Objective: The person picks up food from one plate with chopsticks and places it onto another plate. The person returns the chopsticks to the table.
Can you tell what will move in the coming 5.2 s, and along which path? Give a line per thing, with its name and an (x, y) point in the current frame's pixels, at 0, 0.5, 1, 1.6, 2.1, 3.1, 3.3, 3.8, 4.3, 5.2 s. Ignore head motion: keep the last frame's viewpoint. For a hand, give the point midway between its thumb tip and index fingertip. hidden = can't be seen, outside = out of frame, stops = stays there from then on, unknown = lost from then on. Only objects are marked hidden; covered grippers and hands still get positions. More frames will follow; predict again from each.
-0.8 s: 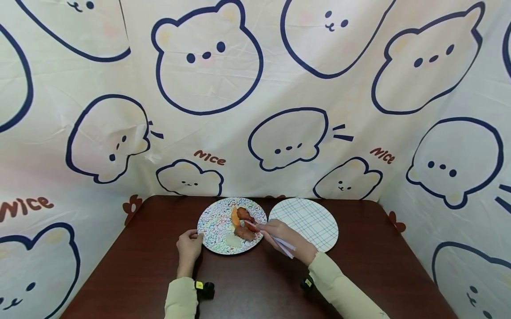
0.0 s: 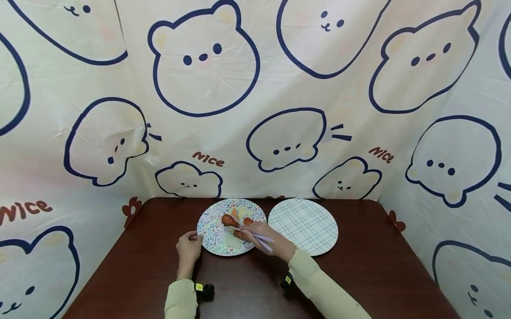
pair of lavender chopsticks: (252, 235) (249, 235) (247, 235) (246, 234) (250, 234) (274, 233) (292, 230) (323, 226) (353, 225) (357, 234)
right hand: (235, 233) (231, 234) (230, 234) (232, 235) (236, 236) (261, 235) (275, 230) (309, 228) (336, 222) (344, 230)

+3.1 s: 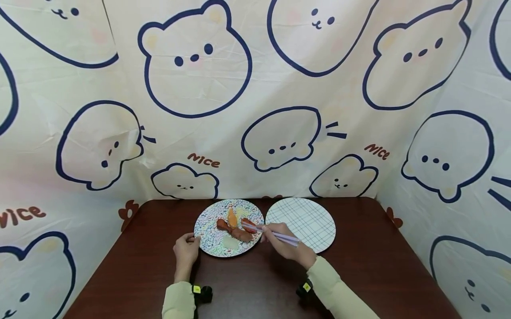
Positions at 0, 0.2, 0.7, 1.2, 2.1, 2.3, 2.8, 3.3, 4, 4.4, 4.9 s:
pair of lavender chopsticks: (271, 233) (289, 229) (319, 225) (349, 223) (355, 231) (354, 230) (353, 230) (353, 230) (356, 231) (355, 233) (352, 236)
right hand: (258, 235) (271, 230) (306, 227) (332, 220) (341, 228) (340, 230) unknown

